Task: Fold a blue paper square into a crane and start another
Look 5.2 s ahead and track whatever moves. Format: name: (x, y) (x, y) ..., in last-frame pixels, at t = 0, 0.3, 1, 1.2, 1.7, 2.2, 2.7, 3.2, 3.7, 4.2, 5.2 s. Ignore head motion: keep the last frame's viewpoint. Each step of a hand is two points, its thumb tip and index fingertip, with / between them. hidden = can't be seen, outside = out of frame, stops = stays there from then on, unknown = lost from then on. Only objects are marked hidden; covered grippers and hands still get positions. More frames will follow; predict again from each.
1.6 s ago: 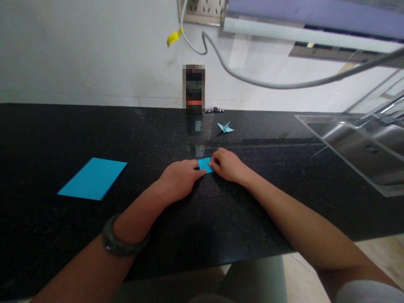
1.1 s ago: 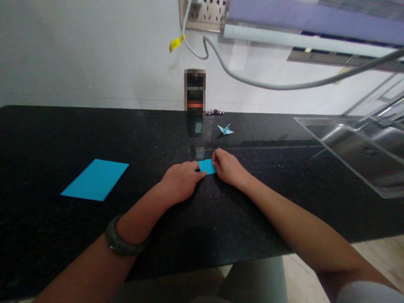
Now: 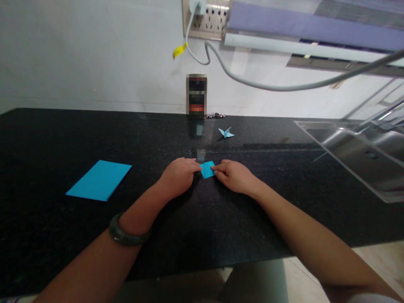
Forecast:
small folded blue paper: (208, 169) (208, 170) (212, 175) (214, 159) (204, 178) (203, 175) (202, 174) (205, 173) (205, 175) stops
left hand: (191, 171)/(203, 172) (193, 175)/(204, 178) (192, 172)/(203, 172) (188, 162)/(198, 158) (195, 176)/(200, 182) (198, 184)/(201, 180) (196, 180)/(201, 175) (198, 177)/(198, 179) (198, 181)/(199, 179) (198, 179)/(196, 182) (192, 176)/(195, 178)
right hand: (216, 172)/(212, 174) (211, 168)/(212, 161) (213, 176)/(213, 168) (216, 161)/(214, 161) (218, 186)/(207, 187) (208, 182)/(206, 182) (210, 179)/(207, 179) (208, 181)/(211, 178) (211, 183)/(210, 186) (209, 178)/(210, 182) (209, 176)/(212, 177)

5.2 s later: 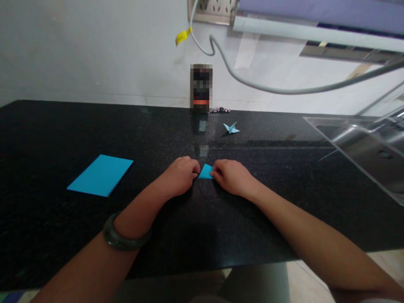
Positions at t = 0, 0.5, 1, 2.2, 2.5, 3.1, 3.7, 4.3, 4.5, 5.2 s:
left hand: (195, 173)/(198, 175) (208, 171)/(200, 175) (207, 173)/(199, 173) (201, 173)/(199, 174) (201, 172)/(197, 174) (193, 170)/(197, 167) (206, 189)/(206, 183) (203, 189)/(206, 175) stops
right hand: (213, 173)/(216, 174) (213, 173)/(215, 175) (212, 173)/(215, 175) (213, 172)/(215, 173) (213, 171)/(214, 172) (213, 171)/(214, 172) (213, 172)/(214, 172) (212, 171)/(214, 173) (219, 170)/(219, 171) (224, 181)/(218, 176)

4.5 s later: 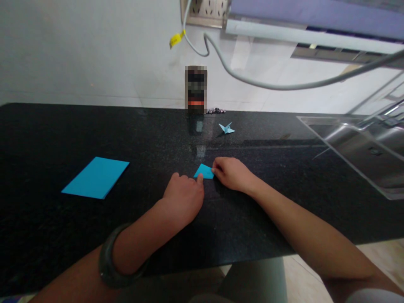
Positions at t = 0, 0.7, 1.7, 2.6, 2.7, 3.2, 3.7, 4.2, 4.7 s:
small folded blue paper: (204, 172) (204, 172) (209, 180) (203, 184) stops
right hand: (215, 170)/(215, 171) (220, 180)/(214, 175) (214, 178)/(217, 176) (207, 184)/(204, 181) (207, 184)/(204, 183) (205, 186)/(205, 186) stops

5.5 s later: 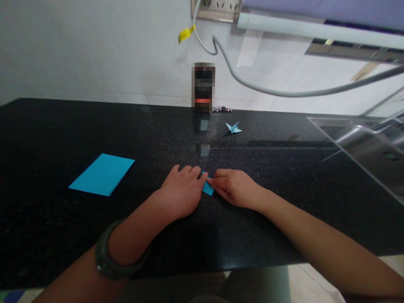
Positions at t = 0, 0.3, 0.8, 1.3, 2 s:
left hand: (200, 185)/(206, 176) (200, 185)/(207, 175) (206, 179)/(204, 181) (207, 184)/(204, 172) (204, 184)/(198, 170)
right hand: (212, 187)/(211, 188) (214, 189)/(213, 190) (218, 192)/(216, 192) (222, 191)/(211, 189) (214, 184)/(204, 178)

